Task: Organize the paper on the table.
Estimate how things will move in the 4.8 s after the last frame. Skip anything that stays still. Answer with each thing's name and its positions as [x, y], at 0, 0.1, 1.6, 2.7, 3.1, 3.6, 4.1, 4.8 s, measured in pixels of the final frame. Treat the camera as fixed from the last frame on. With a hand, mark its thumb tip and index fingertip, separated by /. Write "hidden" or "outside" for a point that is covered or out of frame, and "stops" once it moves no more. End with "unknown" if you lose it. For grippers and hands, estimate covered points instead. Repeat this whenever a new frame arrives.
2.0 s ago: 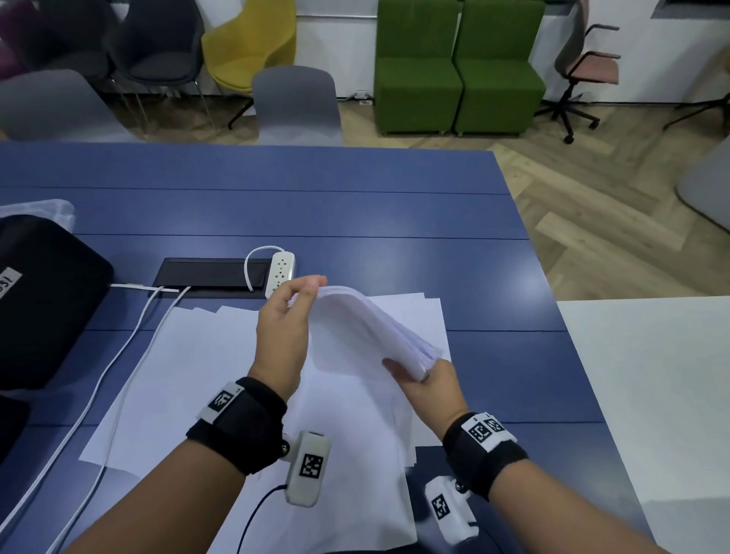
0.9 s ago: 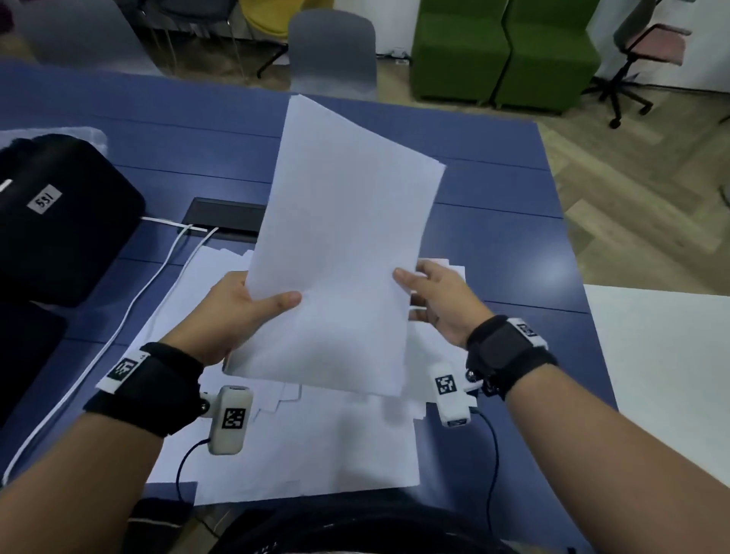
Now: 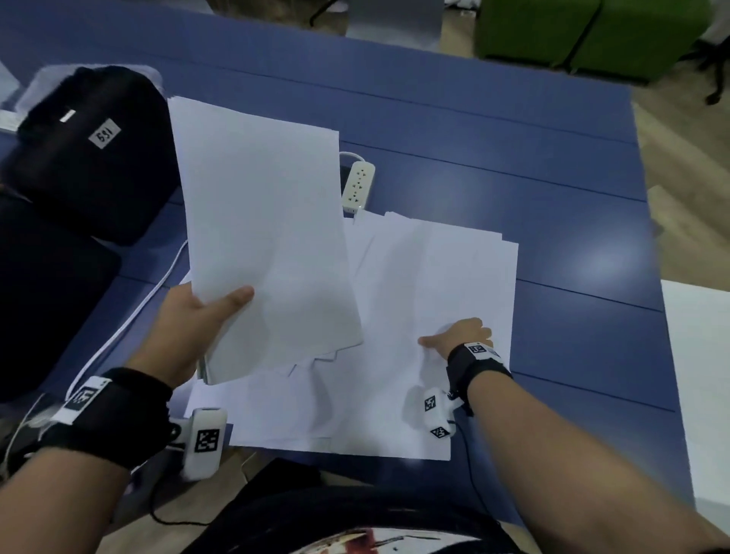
stack of white paper: [271, 238] [276, 240] [298, 249] [289, 260] [281, 266] [294, 283] [299, 292] [364, 262]
loose white paper sheets: [422, 331] [426, 332] [432, 327] [440, 327] [467, 342] [476, 362] [533, 341] [473, 325]
left hand: [246, 290]/[244, 284] [251, 292]/[248, 284] [275, 296]/[273, 290] [268, 299]/[266, 295] [262, 302]/[258, 301] [272, 315]/[271, 311] [275, 321]/[274, 319] [346, 272]/[346, 295]
right hand: [422, 340]/[471, 333] [425, 339]/[477, 332] [428, 344]/[444, 345] [451, 326]/[482, 323] [499, 333]/[496, 325] [519, 345]/[519, 328] [589, 334]/[585, 313] [516, 324]/[509, 305]

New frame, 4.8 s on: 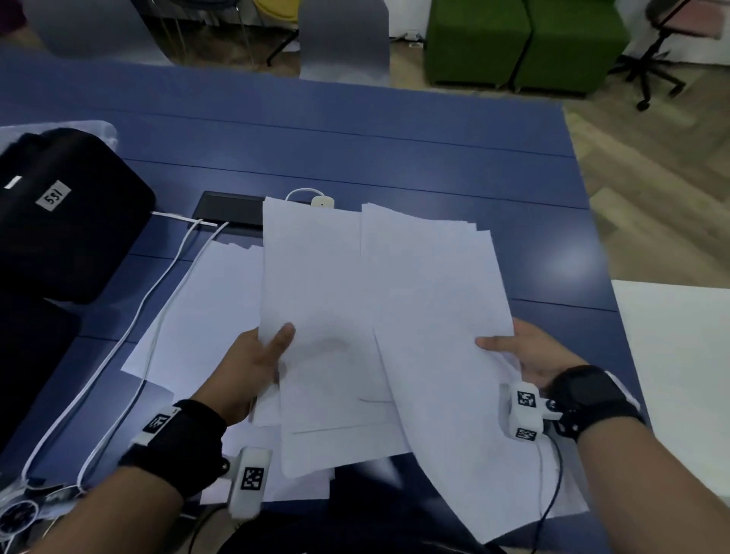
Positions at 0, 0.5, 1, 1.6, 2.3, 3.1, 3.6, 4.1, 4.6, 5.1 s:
stack of white paper: [319, 303] [333, 287] [390, 290] [397, 263] [359, 257] [390, 266] [414, 242] [438, 225] [431, 247] [438, 273]
loose white paper sheets: [439, 348] [430, 337] [430, 324] [418, 301] [411, 298] [402, 267] hidden hidden hidden hidden
left hand: [299, 317]/[307, 335] [330, 327]/[334, 327] [365, 320]/[364, 298] [345, 265]/[352, 240] [328, 266]/[337, 252] [352, 279]/[358, 263] [358, 301]/[363, 269] [382, 283]/[385, 251] [366, 291]/[385, 259] [366, 259]/[376, 225]
right hand: [477, 344]/[470, 325] [467, 329]/[458, 310] [468, 299]/[454, 288] [465, 264]/[449, 260] [505, 330]/[527, 334] [466, 263]/[478, 273] [464, 297]/[459, 268] [477, 294]/[478, 269] [500, 317]/[481, 279] [492, 312]/[484, 271]

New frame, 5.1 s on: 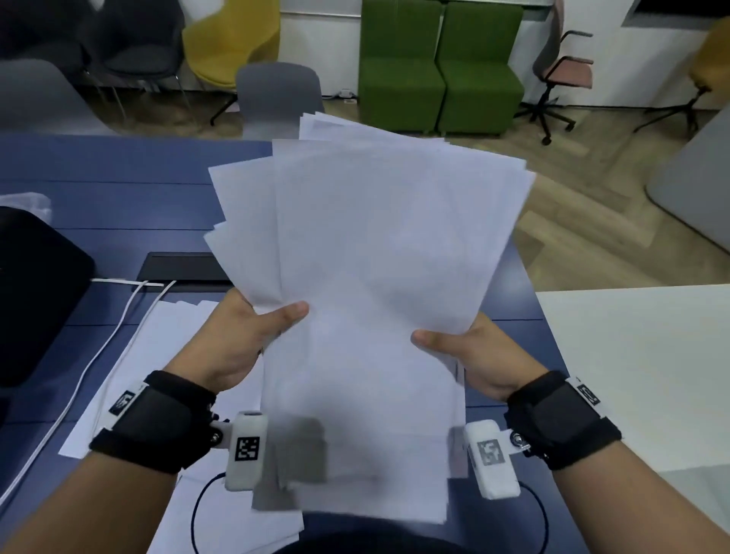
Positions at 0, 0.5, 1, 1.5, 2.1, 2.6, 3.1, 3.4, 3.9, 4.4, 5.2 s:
stack of white paper: [367, 308] [371, 286] [368, 239] [373, 270] [366, 317] [368, 341] [373, 345] [373, 346] [359, 341] [380, 348] [375, 349]
left hand: [302, 304]/[309, 273] [291, 303]/[299, 261] [286, 278]/[288, 237] [325, 303]/[325, 287] [323, 303]/[311, 299] [333, 286]/[294, 280] [320, 281]/[300, 279] [325, 280]/[306, 278] [460, 393]/[432, 317] [412, 367]/[406, 280] [230, 236]/[280, 256]
right hand: [418, 337]/[407, 302] [431, 318]/[421, 306] [432, 294]/[424, 280] [418, 319]/[419, 300] [411, 335]/[412, 335] [404, 364]/[409, 356] [404, 367]/[412, 347] [402, 366]/[410, 345] [411, 371]/[416, 366] [404, 372]/[408, 356] [407, 360]/[416, 344]

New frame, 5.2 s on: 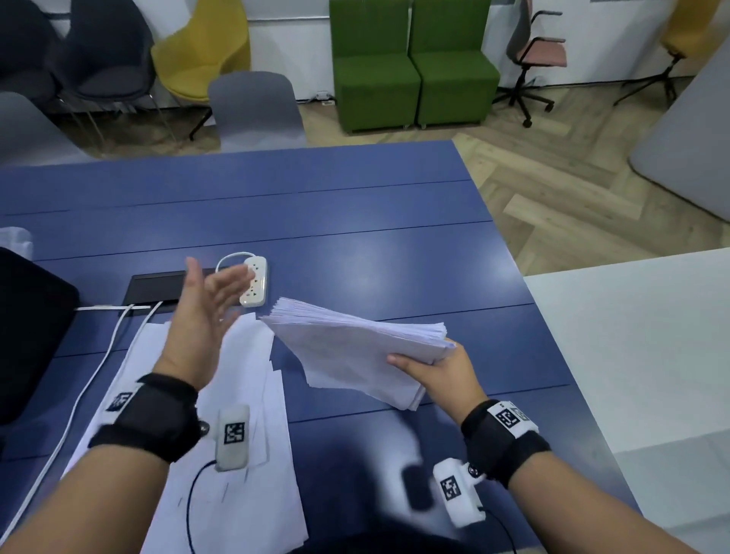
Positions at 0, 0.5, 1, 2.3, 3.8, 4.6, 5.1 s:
stack of white paper: [359, 352] [354, 351] [361, 355] [356, 354] [362, 371] [360, 358] [361, 357]
left hand: [195, 254]/[252, 268] [239, 286]/[292, 286] [355, 339]/[340, 278] [281, 356]/[287, 339] [289, 328]/[258, 303] [396, 403]/[420, 348] [389, 375]/[419, 342]
right hand: [392, 360]/[400, 343] [383, 360]/[391, 339] [386, 358]/[392, 341] [425, 380]/[417, 361] [421, 391]/[421, 384] [416, 388]/[424, 386] [420, 387]/[438, 402]

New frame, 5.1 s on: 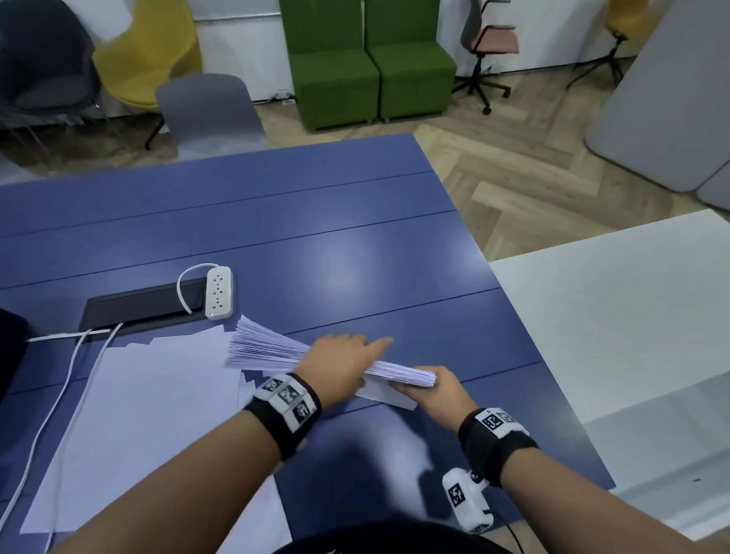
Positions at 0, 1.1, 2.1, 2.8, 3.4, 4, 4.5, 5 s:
stack of white paper: [331, 360] [333, 354] [322, 352] [311, 344] [312, 334] [309, 331] [295, 336] [299, 388]
left hand: [360, 375]/[387, 339] [297, 372]/[301, 354] [255, 309]/[268, 285] [251, 303]/[254, 303] [373, 361]/[350, 299] [396, 363]/[391, 284] [231, 305]/[194, 324] [128, 400]/[119, 412]
right hand: [391, 383]/[409, 396] [376, 342]/[364, 328] [368, 314]/[356, 301] [347, 354]/[350, 338] [357, 355]/[348, 342] [346, 342]/[350, 340] [331, 331]/[329, 313] [317, 372]/[315, 365]

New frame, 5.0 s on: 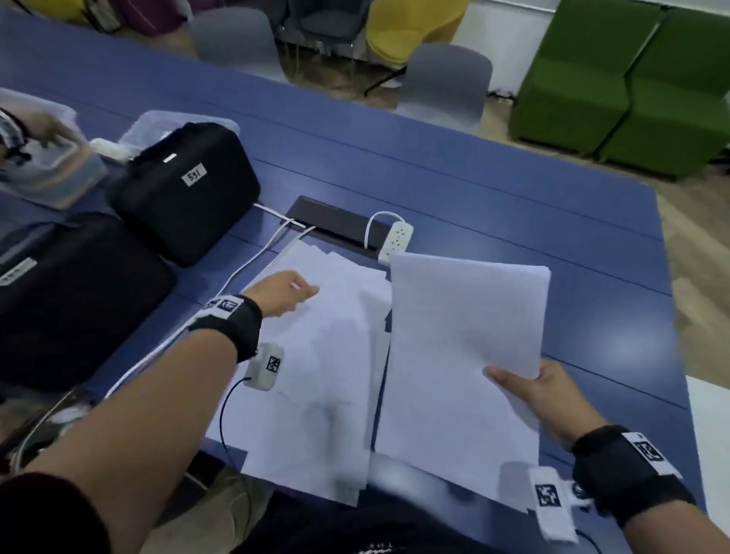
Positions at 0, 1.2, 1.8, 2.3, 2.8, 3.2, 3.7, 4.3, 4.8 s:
stack of white paper: [462, 371] [462, 413] [464, 409] [468, 405] [470, 409] [445, 421] [504, 411] [518, 341] [530, 338]
loose white paper sheets: [314, 366] [322, 369] [326, 369] [334, 372] [352, 378] [362, 379] [383, 330] [406, 287] [420, 287]
left hand: [320, 290]/[305, 294] [304, 341]/[275, 311] [301, 343]/[250, 309] [300, 353]/[266, 325] [336, 382]/[320, 371] [361, 383]/[340, 368] [348, 335]/[344, 319] [380, 292]/[389, 273] [389, 292]/[401, 277]
right hand: [490, 369]/[486, 361] [481, 415]/[480, 403] [483, 410]/[483, 399] [486, 408]/[486, 399] [487, 413]/[488, 404] [466, 425]/[468, 417] [529, 422]/[525, 410] [555, 352]/[549, 327] [581, 342]/[562, 329]

